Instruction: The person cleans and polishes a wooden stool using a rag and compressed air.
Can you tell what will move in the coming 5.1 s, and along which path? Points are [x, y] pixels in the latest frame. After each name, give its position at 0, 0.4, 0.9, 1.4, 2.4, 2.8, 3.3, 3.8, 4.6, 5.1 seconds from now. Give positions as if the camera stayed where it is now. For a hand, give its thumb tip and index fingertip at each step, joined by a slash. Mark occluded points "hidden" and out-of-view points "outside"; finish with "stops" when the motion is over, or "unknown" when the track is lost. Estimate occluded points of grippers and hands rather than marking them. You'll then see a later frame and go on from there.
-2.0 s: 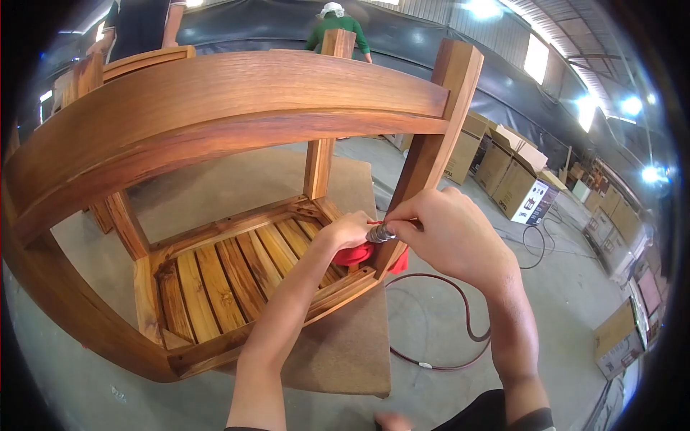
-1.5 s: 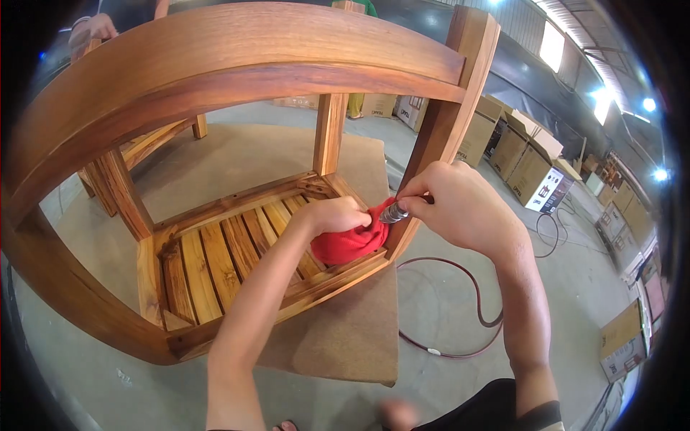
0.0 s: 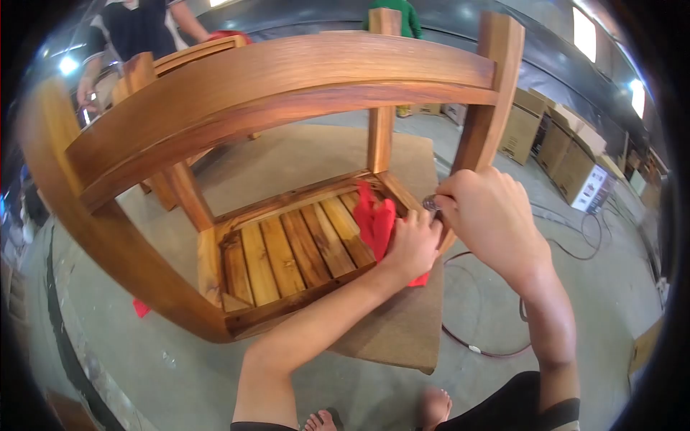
red rag: [379, 226] [289, 281] [263, 383] [223, 412] [226, 394] [201, 343] [251, 308] [226, 296] [277, 290] [276, 297]
metal air nozzle with hose: [431, 203] [401, 185] [396, 180] [234, 236] [269, 281] [284, 289] [300, 261] [338, 256] [412, 243] [385, 271]
left hand: [433, 246]/[429, 230] [339, 296]/[331, 269] [283, 405]/[282, 388] [214, 414]/[215, 406] [211, 396]/[210, 388] [183, 364]/[181, 349] [271, 344]/[270, 318] [280, 322]/[285, 308] [273, 278]/[271, 273] [249, 269]/[255, 272]
right hand: [441, 201]/[444, 200] [417, 187]/[418, 182] [420, 182]/[416, 174] [241, 231]/[245, 225] [263, 264]/[273, 261] [282, 274]/[288, 269] [298, 252]/[307, 249] [329, 217]/[329, 208] [414, 226]/[417, 230] [433, 248]/[427, 249]

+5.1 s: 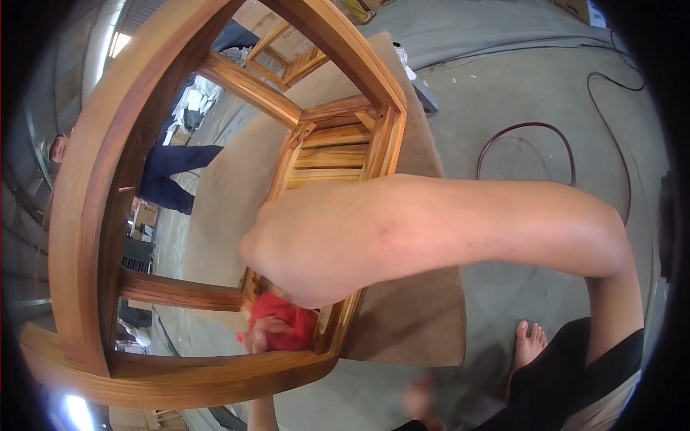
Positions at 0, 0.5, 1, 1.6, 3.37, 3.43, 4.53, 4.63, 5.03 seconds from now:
wooden slatted stool: [216, 199] [216, 199] [216, 199] [216, 199] hidden [250, 189] [277, 152] stops
red rag: [280, 323] [261, 315] [269, 316] [254, 313] hidden [232, 289] [217, 311] [229, 296] [246, 300]
metal air nozzle with hose: [296, 314] [299, 337] [278, 303] [266, 296] hidden hidden [386, 398] [345, 395] [307, 354]
left hand: [239, 319]/[255, 310] [248, 296]/[259, 305] [290, 340]/[290, 327] [267, 303]/[266, 293] unknown
right hand: [310, 289]/[319, 281] [289, 324]/[287, 318] [284, 294]/[295, 287] [267, 275]/[285, 268] unknown

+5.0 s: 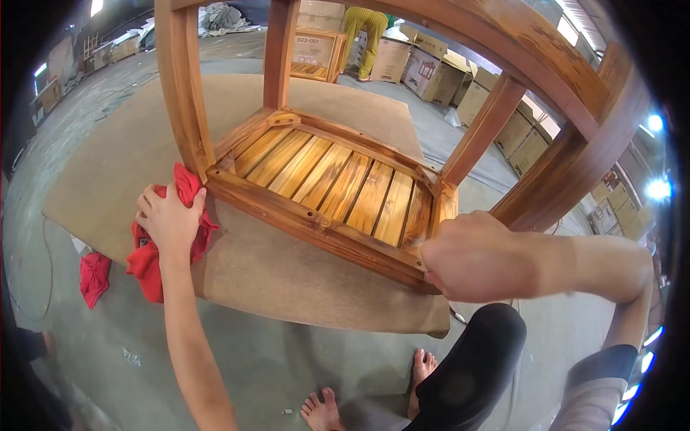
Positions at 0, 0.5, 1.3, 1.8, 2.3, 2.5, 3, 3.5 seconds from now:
red rag: [172, 235] [174, 232] [158, 223] [162, 204] [333, 270] [297, 243] [273, 208] [353, 213]
metal air nozzle with hose: [419, 289] [357, 240] hidden hidden [414, 208] [415, 198] [465, 161] [394, 132]
left hand: [197, 191]/[171, 185] [175, 192]/[158, 195] [154, 195]/[143, 205] [160, 192]/[147, 201] [410, 277]/[411, 258] [361, 258]/[376, 228] [354, 199]/[335, 203] [435, 212]/[417, 197]
right hand: [439, 271]/[446, 263] [395, 252]/[407, 241] [188, 176]/[197, 175] [238, 208]/[246, 207] [459, 236]/[450, 205] [457, 236]/[444, 199] [485, 180]/[481, 160] [397, 130]/[398, 134]

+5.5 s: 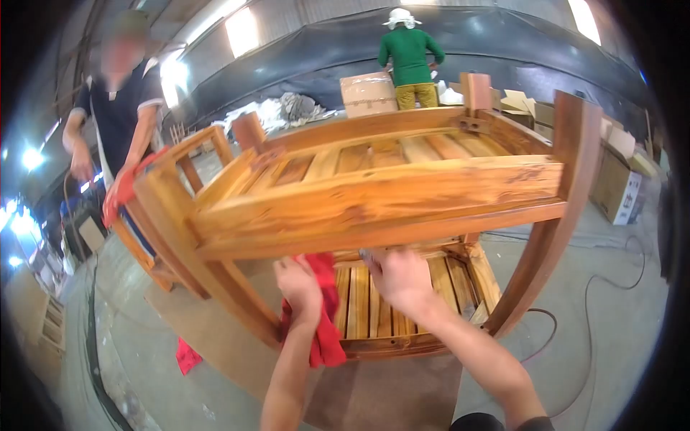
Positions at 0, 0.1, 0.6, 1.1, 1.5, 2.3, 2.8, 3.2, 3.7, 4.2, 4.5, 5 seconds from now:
red rag: [321, 310] [314, 301] [316, 310] [317, 308] [324, 304] [346, 301] [315, 311] [364, 297] [328, 282] [330, 287] [332, 289] [449, 290]
metal air nozzle with hose: [369, 259] [382, 291] [400, 350] [426, 341] [428, 337] [432, 333] [426, 333] [443, 329] [559, 313] hidden hidden hidden
left hand: [301, 256]/[295, 260] [304, 263]/[296, 267] [320, 259]/[311, 257] [357, 261]/[349, 255] [363, 260]/[354, 254] [401, 261]/[397, 254] [364, 258]/[359, 251] [424, 255]/[421, 245] [381, 255]/[375, 248] [378, 248]/[370, 242] [381, 250]/[373, 241] [483, 243]/[483, 229]
right hand: [371, 261]/[378, 259] [386, 298]/[390, 296] [408, 370]/[413, 349] [434, 364]/[440, 342] [434, 362]/[442, 337] [439, 350]/[445, 331] [430, 351]/[437, 331] [448, 347]/[455, 329] [578, 317]/[569, 312] [513, 236]/[515, 237] [504, 233]/[507, 234] [533, 278]/[531, 280]

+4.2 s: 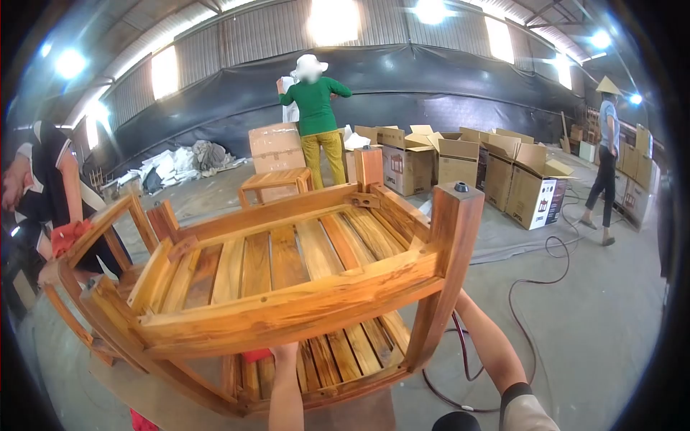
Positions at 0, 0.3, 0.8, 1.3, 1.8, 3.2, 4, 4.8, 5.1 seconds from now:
red rag: [257, 354] [259, 357] [364, 341] [354, 335] [359, 343] [347, 344] [269, 359] [327, 369] [306, 376]
metal air nozzle with hose: hidden hidden hidden [446, 353] [460, 369] [359, 399] [366, 421] [407, 388] [415, 387]
left hand: [292, 315]/[283, 310] [295, 317]/[286, 309] [387, 295]/[386, 283] [389, 281]/[385, 275] [347, 308]/[345, 309] [317, 306]/[303, 299] [257, 353]/[249, 344] [324, 365]/[322, 371] [309, 372]/[296, 375]
right hand: [416, 283]/[419, 283] [408, 281]/[412, 280] [440, 316]/[440, 318] [452, 357]/[452, 354] [472, 368]/[472, 358] [368, 415]/[368, 400] [376, 430]/[373, 420] [413, 390]/[411, 384] [420, 389]/[419, 386]

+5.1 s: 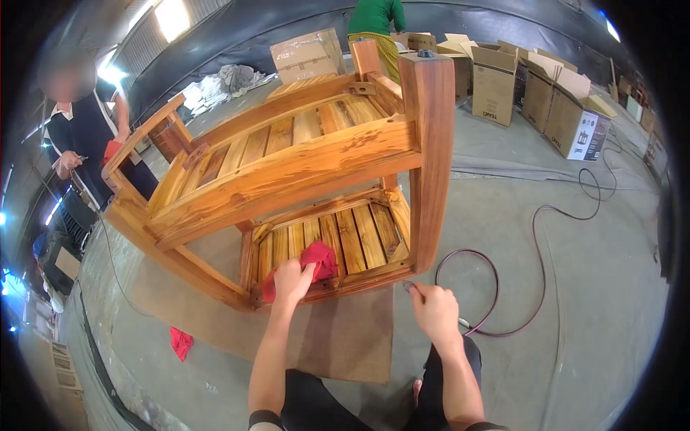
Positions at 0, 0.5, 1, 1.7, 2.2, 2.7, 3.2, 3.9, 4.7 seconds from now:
red rag: [310, 266] [366, 267] [259, 280] [377, 307] [292, 291] [254, 291] [243, 291] [228, 291] [200, 305]
metal air nozzle with hose: [410, 287] [399, 281] [377, 294] [335, 325] [403, 287] [452, 132] [395, 143] [237, 174] hidden
left hand: [313, 261]/[303, 265] [381, 280]/[384, 255] [281, 306]/[276, 287] [329, 294]/[346, 300] [256, 302]/[263, 296] [253, 312]/[220, 287] [270, 299]/[210, 287] [253, 299]/[197, 292] [217, 307]/[181, 308]
right hand: [414, 289]/[415, 287] [407, 291]/[409, 281] [385, 299]/[386, 291] [326, 324]/[331, 316] [416, 275]/[417, 270] [494, 143]/[482, 123] [435, 138]/[425, 128] [261, 161]/[251, 152] [122, 235]/[121, 231]

